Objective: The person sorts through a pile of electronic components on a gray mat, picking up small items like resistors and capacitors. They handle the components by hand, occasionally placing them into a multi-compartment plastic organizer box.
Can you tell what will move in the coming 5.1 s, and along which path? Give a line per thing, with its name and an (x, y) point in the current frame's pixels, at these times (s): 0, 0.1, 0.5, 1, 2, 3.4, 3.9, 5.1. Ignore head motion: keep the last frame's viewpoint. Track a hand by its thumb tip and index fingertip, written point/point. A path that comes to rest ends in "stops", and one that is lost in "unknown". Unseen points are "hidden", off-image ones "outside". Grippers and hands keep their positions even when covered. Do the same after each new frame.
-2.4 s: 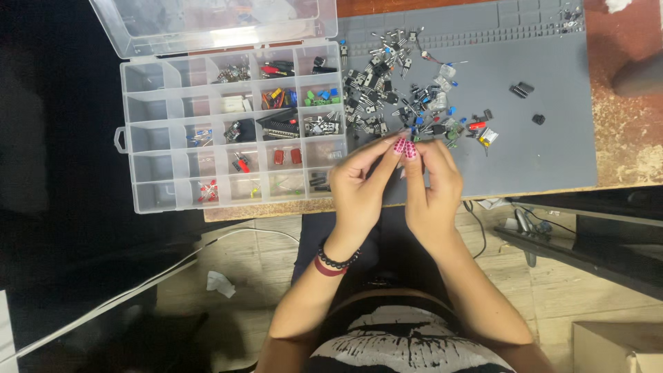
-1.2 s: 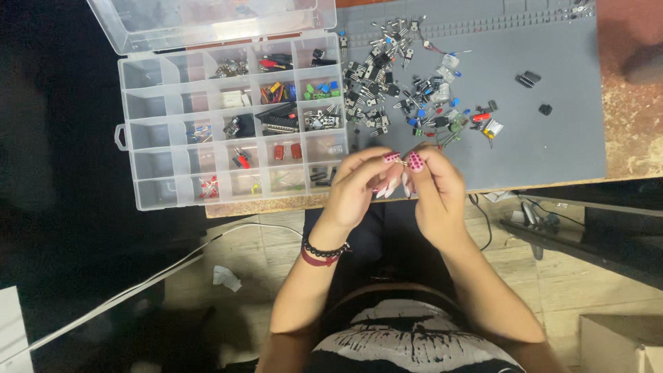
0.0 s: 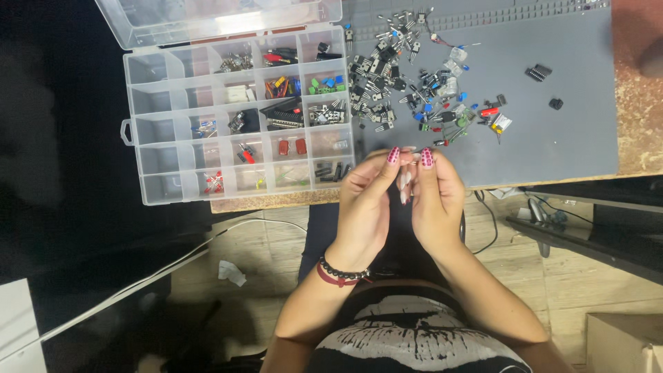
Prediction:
left hand: (397, 158)/(410, 155) (397, 158)/(412, 155) (411, 164)/(411, 149) (397, 156)/(408, 159) (401, 164)/(405, 152) (412, 167)/(405, 167) (390, 158)/(401, 163) (410, 169)/(410, 157)
right hand: (426, 159)/(403, 173) (428, 160)/(405, 178) (419, 157)/(403, 168) (405, 157)/(414, 184) (417, 158)/(400, 167) (418, 161)/(403, 175) (418, 160)/(404, 185) (420, 159)/(401, 173)

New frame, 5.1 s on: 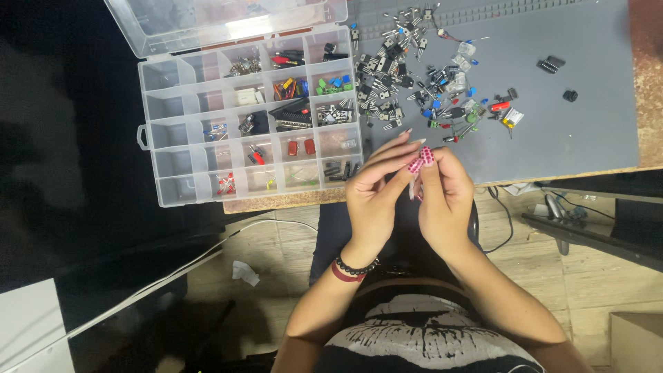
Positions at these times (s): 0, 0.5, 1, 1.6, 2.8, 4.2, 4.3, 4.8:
small yellowish LED with wire legs: (421, 159) (423, 158) (412, 170) (418, 163) (412, 165) (391, 164) (390, 166) (250, 181)
left hand: (418, 167)/(417, 154) (415, 160)/(412, 152) (400, 161)/(408, 193) (413, 172)/(418, 157) (385, 157)/(405, 155) (383, 167)/(390, 158) (380, 171)/(386, 161) (251, 185)/(246, 180)
right hand: (428, 156)/(410, 171) (434, 157)/(417, 175) (431, 160)/(417, 187) (425, 161)/(407, 179) (427, 163)/(406, 168) (414, 157)/(393, 181) (411, 160)/(391, 184) (404, 163)/(396, 189)

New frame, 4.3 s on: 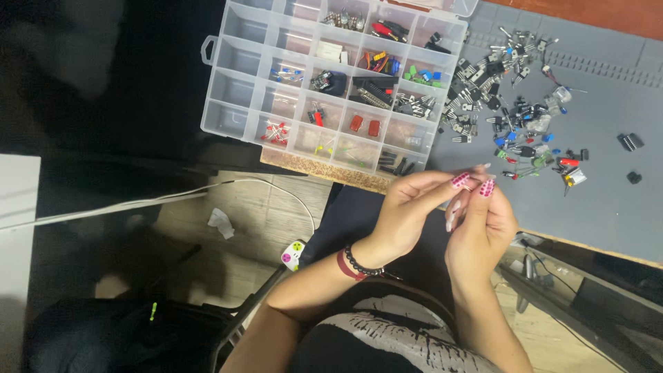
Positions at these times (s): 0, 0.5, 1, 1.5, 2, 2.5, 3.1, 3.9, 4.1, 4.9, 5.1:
small yellowish LED with wire legs: (473, 180) (330, 141) (325, 146) (329, 147) stops
red LED with wire legs: hidden hidden hidden hidden hidden hidden hidden (541, 169) (502, 180) (493, 185) (501, 185)
left hand: (461, 182)/(470, 174) (325, 145)/(321, 138) (320, 148)/(320, 141) (355, 136)/(352, 132) (512, 185)/(514, 184) (501, 183)/(504, 182) (499, 187)/(501, 187) (502, 179)/(511, 167) (510, 178)/(523, 162) (493, 183)/(484, 194) (502, 185)/(505, 173)
right hand: (492, 182)/(457, 197) (476, 182)/(455, 204) (486, 185)/(467, 210) (498, 182)/(496, 192) (512, 163)/(539, 158) (506, 173)/(530, 177) (508, 172)/(520, 177) (550, 171)/(549, 170) (506, 184)/(511, 183) (497, 186)/(481, 188) (504, 187)/(482, 194)

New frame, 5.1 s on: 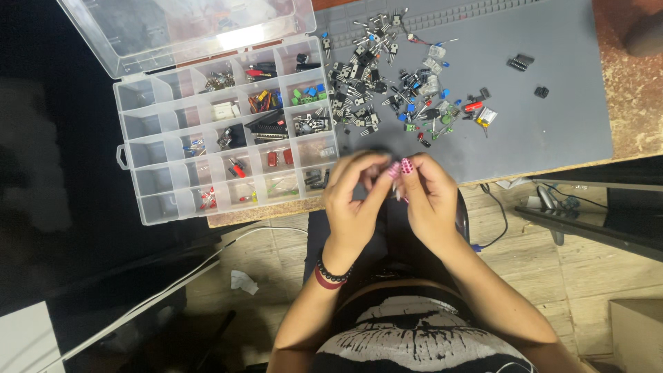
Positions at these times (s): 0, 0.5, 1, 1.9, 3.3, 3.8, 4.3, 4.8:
red LED with wire legs: (399, 166) (392, 169) (388, 167) (389, 171) (381, 176) (385, 174) stops
left hand: (392, 168)/(388, 157) (380, 167)/(391, 169) (371, 166)/(388, 154) (359, 168)/(386, 159) (371, 172)/(374, 173) (381, 175)/(382, 171) (374, 175)/(379, 184) (392, 186)/(388, 167)
right hand: (407, 165)/(395, 178) (408, 165)/(393, 184) (406, 166)/(391, 174) (404, 164)/(383, 178) (386, 180)/(383, 184) (392, 176)/(380, 188) (395, 178)/(381, 196) (406, 180)/(382, 179)

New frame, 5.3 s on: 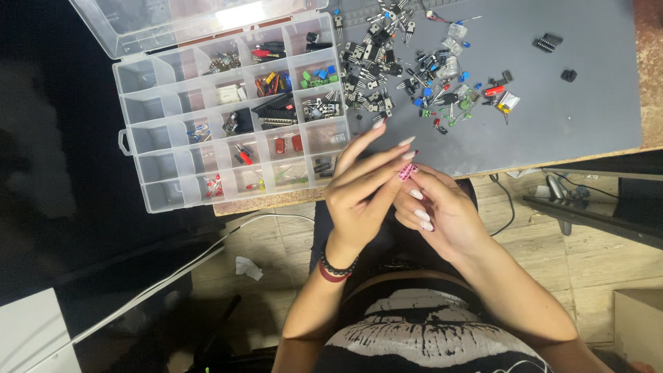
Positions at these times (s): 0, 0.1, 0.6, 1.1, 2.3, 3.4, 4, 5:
red LED with wire legs: (413, 157) (413, 157) (410, 165) (406, 168) (407, 170) (405, 177) (403, 186) (410, 177)
left hand: (409, 170)/(411, 159) (408, 168)/(410, 157) (402, 173)/(416, 170) (385, 165)/(406, 157) (389, 167)/(410, 162) (405, 189)/(401, 176) (404, 195)/(406, 190) (399, 183)/(405, 183)
right hand: (414, 168)/(413, 195) (414, 167)/(414, 195) (416, 175)/(395, 181) (420, 175)/(395, 183) (425, 164)/(402, 189) (412, 173)/(412, 164) (406, 183)/(407, 182) (417, 165)/(417, 175)

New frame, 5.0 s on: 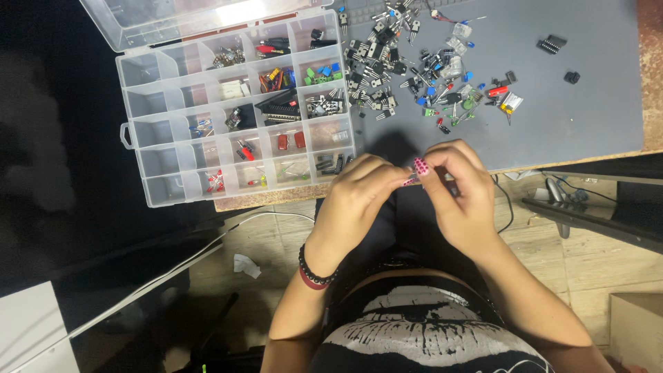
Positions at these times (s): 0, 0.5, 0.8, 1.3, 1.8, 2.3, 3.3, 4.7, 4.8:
red LED with wire legs: (413, 175) (409, 167) (407, 165) (407, 167) (403, 172) (396, 178) (400, 171) stops
left hand: (403, 180)/(409, 180) (399, 165)/(406, 175) (398, 164)/(397, 186) (396, 164)/(397, 194) (395, 169)/(389, 199) (387, 169)/(381, 202) (388, 172)/(395, 164) (405, 180)/(404, 168) (410, 181)/(405, 163)
right hand: (421, 163)/(421, 173) (421, 160)/(415, 172) (414, 170)/(403, 180) (420, 166)/(403, 180) (410, 171)/(404, 192) (434, 172)/(422, 187) (417, 175)/(409, 187) (400, 174)/(394, 160) (402, 171)/(398, 157)

